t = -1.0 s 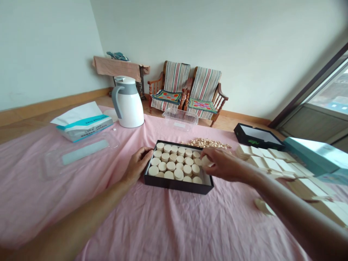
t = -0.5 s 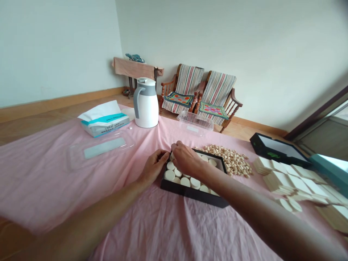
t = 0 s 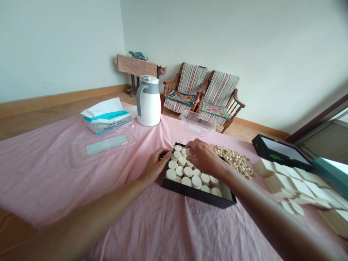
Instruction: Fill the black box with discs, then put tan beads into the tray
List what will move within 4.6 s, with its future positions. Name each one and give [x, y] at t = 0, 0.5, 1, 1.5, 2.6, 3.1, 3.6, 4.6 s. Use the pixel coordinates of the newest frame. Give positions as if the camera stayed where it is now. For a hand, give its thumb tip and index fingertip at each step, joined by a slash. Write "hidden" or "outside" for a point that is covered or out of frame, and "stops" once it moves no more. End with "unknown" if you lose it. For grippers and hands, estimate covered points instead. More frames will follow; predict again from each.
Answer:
small stack of wooden discs: [189, 152] [186, 158] [195, 160] [193, 161] [199, 163] [194, 162] [195, 160] [195, 158]
right hand: [188, 158]/[186, 152] [187, 163]/[184, 157] [196, 165]/[194, 159] [194, 165]/[191, 160] [202, 168]/[197, 162] [198, 166]/[194, 161] [185, 167]/[179, 163] [196, 162]/[196, 158]

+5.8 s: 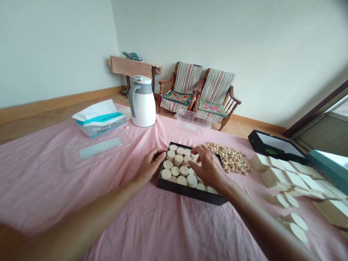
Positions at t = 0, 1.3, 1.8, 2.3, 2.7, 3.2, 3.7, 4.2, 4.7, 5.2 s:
small stack of wooden discs: [291, 200] [290, 199] [285, 196] [285, 183] [208, 163] [197, 164] [212, 160] [201, 161] [207, 165] [207, 165]
left hand: [167, 153]/[167, 154] [172, 163]/[174, 161] [176, 162]/[176, 159] [165, 150]/[167, 152] [165, 151]/[168, 155] [166, 152]/[168, 156] [166, 152]/[168, 156] [166, 153]/[168, 157] [167, 153]/[166, 160] [167, 153]/[166, 160]
right hand: [193, 161]/[193, 156] [288, 203]/[278, 194] [285, 204]/[275, 195] [287, 191]/[276, 183] [209, 168]/[203, 163] [198, 169]/[195, 162] [211, 165]/[210, 162] [201, 166]/[200, 163] [207, 171]/[204, 166] [207, 171]/[203, 165]

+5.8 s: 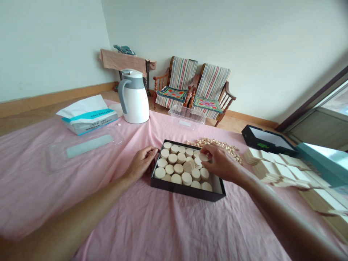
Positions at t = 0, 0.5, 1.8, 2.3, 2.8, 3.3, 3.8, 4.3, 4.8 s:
small stack of wooden discs: [203, 157] [207, 163] [197, 155] hidden hidden hidden hidden hidden hidden
right hand: [206, 161]/[203, 157] [211, 167]/[207, 161] [196, 160]/[195, 155] [162, 167]/[161, 160] [193, 159]/[190, 155] [194, 170]/[187, 168] [191, 168]/[188, 163] [174, 173]/[172, 166] [171, 172]/[169, 170]

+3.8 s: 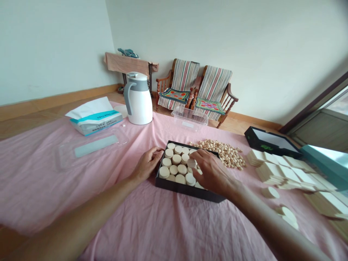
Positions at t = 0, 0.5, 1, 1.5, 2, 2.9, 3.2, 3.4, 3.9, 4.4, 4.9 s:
right hand: [195, 168]/[192, 164] [178, 172]/[176, 166] [176, 172]/[173, 170] [178, 169]/[175, 166] [202, 170]/[194, 163] [194, 165]/[190, 160] [233, 167]/[228, 166] [260, 179]/[254, 175] [284, 198]/[278, 191] [225, 180]/[218, 177] [203, 175]/[200, 174]

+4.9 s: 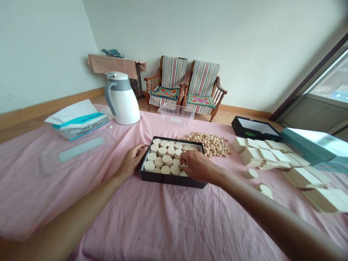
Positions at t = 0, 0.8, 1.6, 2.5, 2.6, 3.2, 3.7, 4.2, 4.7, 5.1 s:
small stack of wooden discs: [251, 174] [251, 174] [252, 171] [219, 160] [206, 161] [187, 163] [184, 163] [177, 160] [177, 165] [175, 168]
right hand: [186, 166]/[183, 165] [183, 163]/[181, 168] [255, 174]/[252, 169] [223, 165]/[217, 161] [209, 167]/[202, 162] [188, 168]/[184, 162] [187, 167]/[185, 163] [178, 163]/[177, 159] [177, 171]/[172, 165] [178, 172]/[172, 166]

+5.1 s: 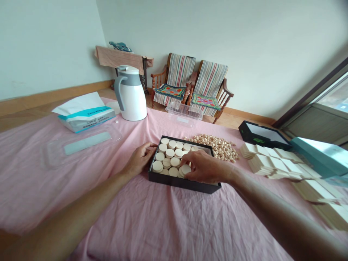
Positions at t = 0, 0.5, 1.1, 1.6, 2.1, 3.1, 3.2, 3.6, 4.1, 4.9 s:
small stack of wooden discs: [185, 170] [176, 165] [182, 170] [186, 174] hidden hidden hidden hidden hidden hidden
loose bunch of wooden discs: [277, 204] [277, 204] [277, 204] [277, 204] [277, 204] [271, 204] [269, 202] [258, 195] [206, 163] [206, 163]
right hand: [189, 176]/[181, 168] [178, 170]/[172, 165] [175, 166]/[168, 168] [191, 164]/[188, 168] [281, 197]/[276, 189] [269, 207]/[261, 202] [267, 205]/[262, 203] [258, 198]/[254, 196] [207, 169]/[206, 164] [208, 166]/[203, 161]

